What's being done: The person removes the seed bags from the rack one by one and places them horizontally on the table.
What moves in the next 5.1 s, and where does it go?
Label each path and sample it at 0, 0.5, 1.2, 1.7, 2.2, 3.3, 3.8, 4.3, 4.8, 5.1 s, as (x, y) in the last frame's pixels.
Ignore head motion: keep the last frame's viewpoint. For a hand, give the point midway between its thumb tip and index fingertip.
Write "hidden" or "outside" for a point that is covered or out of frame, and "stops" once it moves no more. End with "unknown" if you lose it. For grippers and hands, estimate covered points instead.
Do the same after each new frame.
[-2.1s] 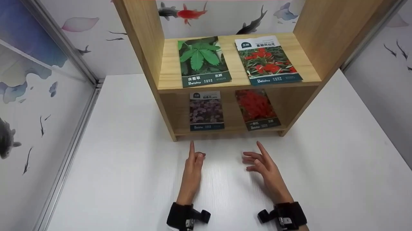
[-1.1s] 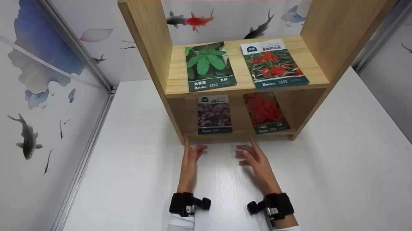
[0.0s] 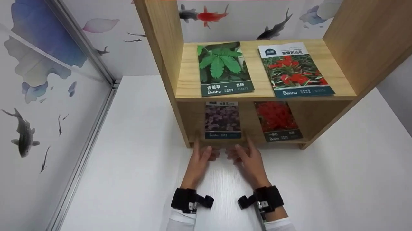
purple flower seed packet: (223, 119) (223, 119) (223, 119) (224, 122) (227, 125) (226, 142) (224, 146) (224, 154) (226, 161) (224, 162)
left hand: (206, 141) (212, 140) (209, 138) (208, 141) (208, 144) (213, 148) (212, 151) (211, 157) (211, 160) (209, 160)
right hand: (245, 139) (241, 137) (242, 137) (245, 138) (248, 138) (247, 155) (245, 158) (245, 156) (245, 161) (243, 163)

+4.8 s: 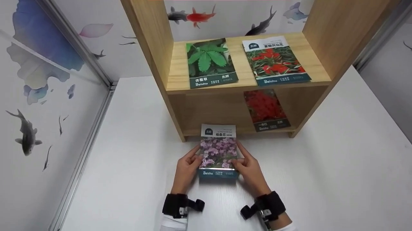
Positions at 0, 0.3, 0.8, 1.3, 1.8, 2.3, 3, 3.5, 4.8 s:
purple flower seed packet: (218, 151) (217, 153) (213, 155) (211, 157) (209, 160) (203, 165) (190, 168) (180, 166) (166, 164)
left hand: (204, 151) (203, 151) (199, 152) (198, 154) (195, 153) (190, 157) (176, 161) (166, 158) (153, 160)
right hand: (237, 151) (235, 153) (232, 157) (231, 158) (228, 161) (223, 164) (209, 168) (198, 165) (184, 164)

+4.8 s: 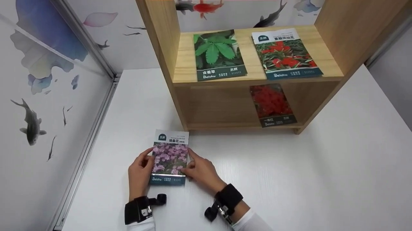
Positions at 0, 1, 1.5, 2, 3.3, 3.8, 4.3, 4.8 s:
left hand: (157, 152) (157, 154) (157, 154) (156, 155) (151, 154) (160, 154) (175, 154) (187, 153)
right hand: (188, 157) (186, 159) (186, 158) (185, 159) (218, 151) (247, 146) (262, 142) (271, 139)

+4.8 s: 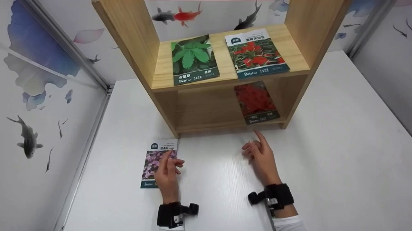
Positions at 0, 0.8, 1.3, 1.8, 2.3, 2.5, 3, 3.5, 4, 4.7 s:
left hand: (175, 155) (205, 149) (213, 144) (222, 139) (229, 135) (233, 131) (241, 126) (248, 122) (249, 123) (242, 123)
right hand: (255, 136) (261, 134) (272, 131) (276, 126) (280, 122) (281, 119) (279, 120) (277, 119) (276, 120) (273, 127)

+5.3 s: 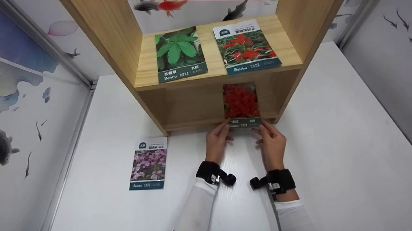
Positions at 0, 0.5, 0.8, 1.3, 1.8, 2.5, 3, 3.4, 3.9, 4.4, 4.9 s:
red salvia seed packet: (242, 105) (240, 106) (241, 109) (241, 113) (240, 116) (239, 119) (238, 121) (232, 127) (231, 131) (229, 133) (230, 136)
left hand: (232, 123) (233, 124) (232, 126) (228, 128) (227, 129) (226, 132) (225, 133) (218, 137) stops
right hand: (263, 124) (262, 124) (264, 124) (263, 126) (262, 128) (262, 132) (261, 133) (255, 135) (252, 136) stops

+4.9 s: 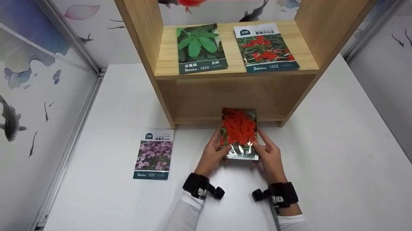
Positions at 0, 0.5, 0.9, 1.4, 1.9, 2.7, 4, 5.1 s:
red salvia seed packet: (239, 133) (239, 135) (232, 143) (230, 145) (227, 148) (222, 153) (211, 153) (204, 153)
left hand: (227, 135) (227, 137) (221, 144) (217, 147) (213, 149) (207, 149) (198, 150) (192, 149)
right hand: (258, 137) (259, 137) (253, 140) (250, 142) (246, 145) (241, 149) (229, 149) (220, 148)

